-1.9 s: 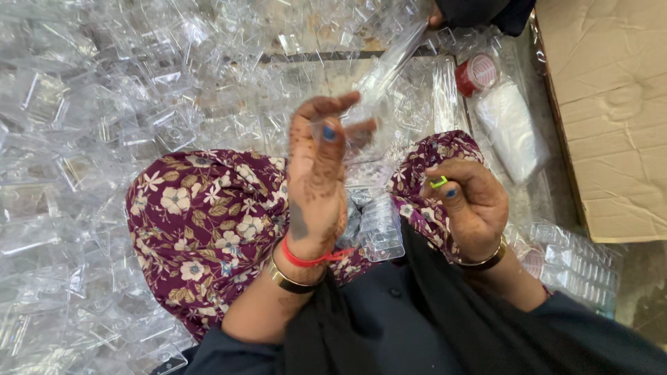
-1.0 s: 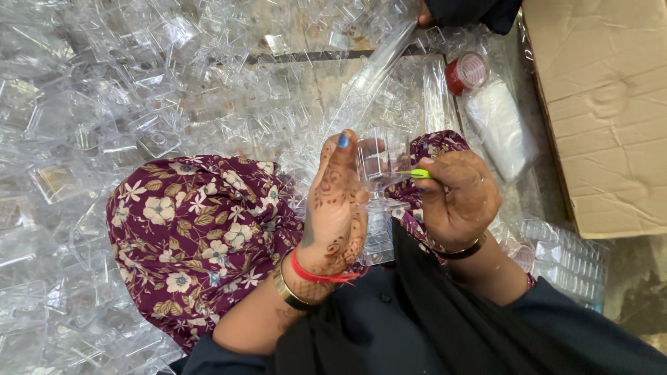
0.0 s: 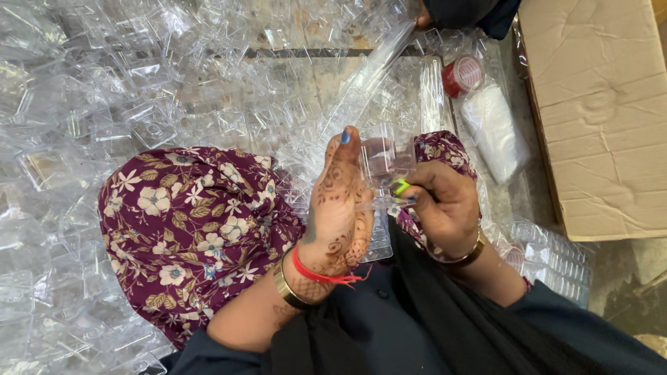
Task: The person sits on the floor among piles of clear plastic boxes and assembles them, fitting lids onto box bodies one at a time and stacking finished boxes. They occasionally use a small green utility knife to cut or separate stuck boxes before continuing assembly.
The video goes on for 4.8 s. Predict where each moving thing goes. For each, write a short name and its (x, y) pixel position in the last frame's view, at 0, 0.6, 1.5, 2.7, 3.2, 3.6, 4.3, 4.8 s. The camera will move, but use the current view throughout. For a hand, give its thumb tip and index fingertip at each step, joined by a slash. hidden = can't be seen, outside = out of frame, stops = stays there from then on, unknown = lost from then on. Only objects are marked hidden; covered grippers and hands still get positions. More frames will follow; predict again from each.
green utility knife: (402, 189) (417, 178) (482, 170) (442, 198) (420, 212) (398, 200) (479, 202) (492, 202)
small clear plastic box: (385, 161) (386, 163) (327, 83) hidden hidden hidden hidden hidden
stack of nested clear boxes: (378, 235) (378, 235) (378, 235) (398, 216) (402, 212) (364, 207) (479, 172) (445, 168)
left hand: (375, 182)/(353, 126) (374, 183)/(352, 128) (361, 137)/(322, 134) (373, 247)/(376, 190) (396, 241)/(383, 187) (326, 199)/(310, 174) (351, 238)/(319, 214) (366, 240)/(339, 200)
right hand: (405, 188)/(405, 186) (416, 180)/(425, 170) (502, 156)/(492, 151) (427, 207)/(422, 188) (406, 237)/(406, 174) (391, 222)/(386, 182) (450, 212)/(451, 175) (462, 219)/(452, 190)

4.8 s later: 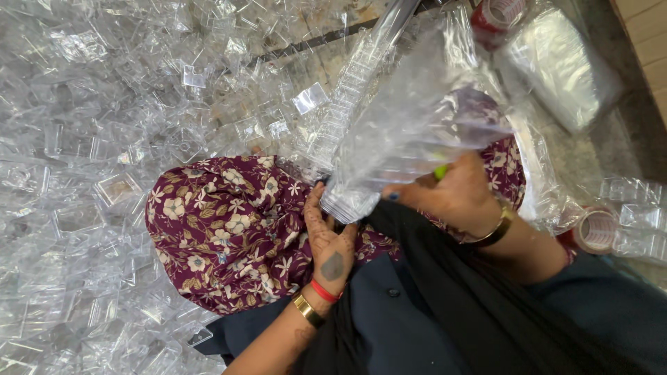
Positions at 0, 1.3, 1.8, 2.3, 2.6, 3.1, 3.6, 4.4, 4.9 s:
green utility knife: (441, 171) (393, 194) stops
stack of nested clear boxes: (401, 141) (275, 262) (342, 224) (363, 195) (405, 191) (375, 174) (425, 105) hidden hidden
clear plastic packing bag: (349, 94) (349, 94) (512, 44) (507, 64) (495, 70) (491, 45) (434, 67) (394, 114) (365, 115)
left hand: (356, 223)/(321, 187) (274, 282)/(216, 256) (313, 272)/(258, 228) (329, 246)/(284, 204) (354, 252)/(330, 203) (360, 235)/(329, 182) (426, 167)/(384, 104) (407, 176)/(400, 163) (393, 190)/(373, 136)
right hand: (398, 195)/(393, 165) (370, 158)/(371, 146) (557, 19)/(564, 6) (551, 58)/(555, 44) (489, 77)/(491, 66) (458, 141)/(454, 129) (444, 183)/(434, 164) (467, 182)/(466, 170) (455, 162)/(449, 152)

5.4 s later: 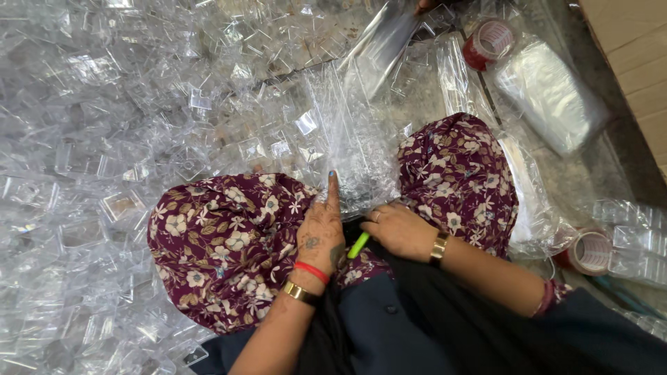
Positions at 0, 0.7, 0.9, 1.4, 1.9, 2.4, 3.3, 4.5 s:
green utility knife: (359, 245) (452, 181) (393, 199) (419, 175) (373, 11) (323, 17) (341, 34) (345, 57)
clear plastic packing bag: (349, 146) (348, 148) (348, 147) (355, 169) stops
left hand: (330, 227)/(327, 174) (324, 209)/(328, 207) (330, 212)/(332, 207) (324, 226)/(321, 191) (281, 91)/(287, 90) (289, 38)/(290, 28) (312, 42)/(273, 9) (297, 40)/(294, 29)
right hand: (373, 236)/(364, 227) (437, 209)/(438, 180) (382, 229)/(397, 193) (417, 202)/(408, 195) outside (310, 28)/(311, 19) (345, 24)/(326, 24) (329, 59)/(323, 41)

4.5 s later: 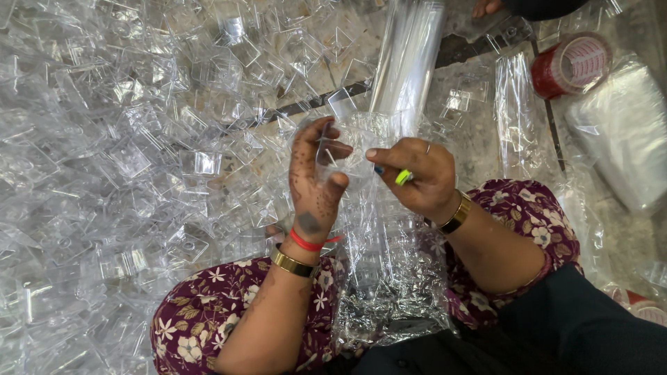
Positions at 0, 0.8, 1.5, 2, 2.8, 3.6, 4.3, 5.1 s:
green utility knife: (403, 177) (395, 211) (394, 166) (386, 166) (386, 185) (392, 167) (388, 175) (395, 157)
small clear plastic box: (349, 151) (338, 169) (359, 189) (363, 190) (348, 179) (362, 187) (356, 179) (355, 157)
left hand: (340, 182)/(326, 121) (303, 199)/(325, 131) (372, 242)/(336, 153) (381, 244)/(344, 159) (323, 174)/(326, 142) (379, 228)/(340, 176) (376, 210)/(334, 177) (324, 154)/(317, 124)
right hand: (377, 169)/(372, 154) (369, 205)/(364, 183) (381, 227)/(388, 166) (370, 224)/(390, 165) (367, 204)/(395, 184) (382, 229)/(391, 166) (373, 213)/(388, 174) (361, 191)/(377, 119)

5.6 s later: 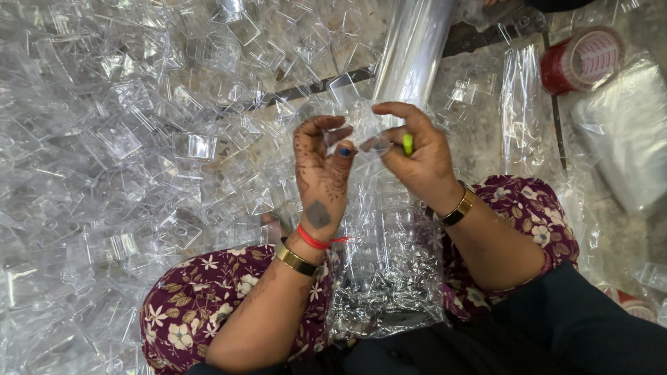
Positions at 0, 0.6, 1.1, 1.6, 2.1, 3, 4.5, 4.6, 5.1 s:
green utility knife: (407, 144) (411, 136) (418, 137) (409, 146) (406, 157) (403, 147) (398, 164) (399, 164) (402, 160)
small clear plastic box: (365, 144) (375, 136) (384, 130) (371, 142) (377, 158) (375, 146) (372, 164) stops
small clear plastic box: hidden hidden (289, 91) (324, 114) (347, 109) (314, 117) (348, 161) (349, 159) (333, 152)
left hand: (351, 146)/(331, 119) (310, 110)/(295, 85) (275, 87)/(275, 84) (304, 118)/(314, 108) (332, 137)/(321, 91) (279, 148)/(305, 87) (368, 195)/(315, 123) (366, 193)/(314, 120) (358, 186)/(298, 120)
right hand: (382, 148)/(379, 108) (378, 147)/(378, 107) (384, 149)/(385, 116) (380, 162)/(375, 118) (372, 186)/(376, 138) (383, 165)/(377, 123) (368, 191)/(366, 137) (369, 191)/(367, 136) (370, 189)/(372, 127)

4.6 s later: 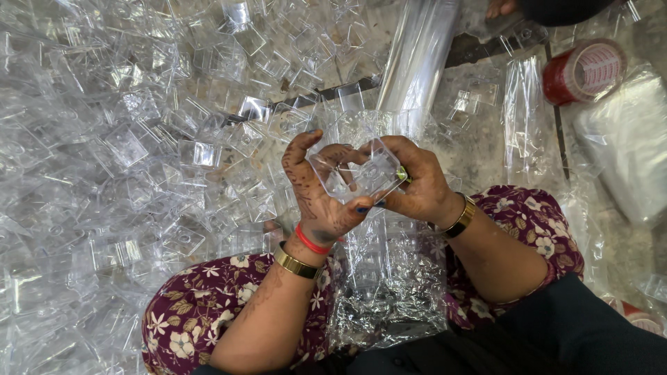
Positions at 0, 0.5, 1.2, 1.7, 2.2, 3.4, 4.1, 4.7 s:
green utility knife: (402, 175) (405, 171) (411, 162) (392, 168) (403, 159) (400, 164) (408, 157) (406, 151)
small clear plastic box: (375, 173) (374, 171) (381, 160) (366, 158) hidden hidden hidden hidden
small clear plastic box: (352, 170) (337, 163) (351, 144) (333, 124) (340, 121) hidden hidden hidden
small clear plastic box: hidden hidden hidden hidden hidden hidden (354, 138) (340, 123)
left hand: (369, 205)/(319, 131) (361, 198)/(302, 131) (339, 164)/(333, 102) (309, 145)/(323, 106) (331, 143)/(306, 109) (270, 111)/(256, 95) (344, 124)/(336, 127) (302, 126)/(316, 100)
right hand: (372, 201)/(371, 148) (374, 199)/(375, 137) (412, 163)/(385, 145) (384, 179)/(366, 135) (372, 177)/(395, 125) (370, 192)/(363, 129) (377, 181)/(381, 111) (404, 143)/(389, 112)

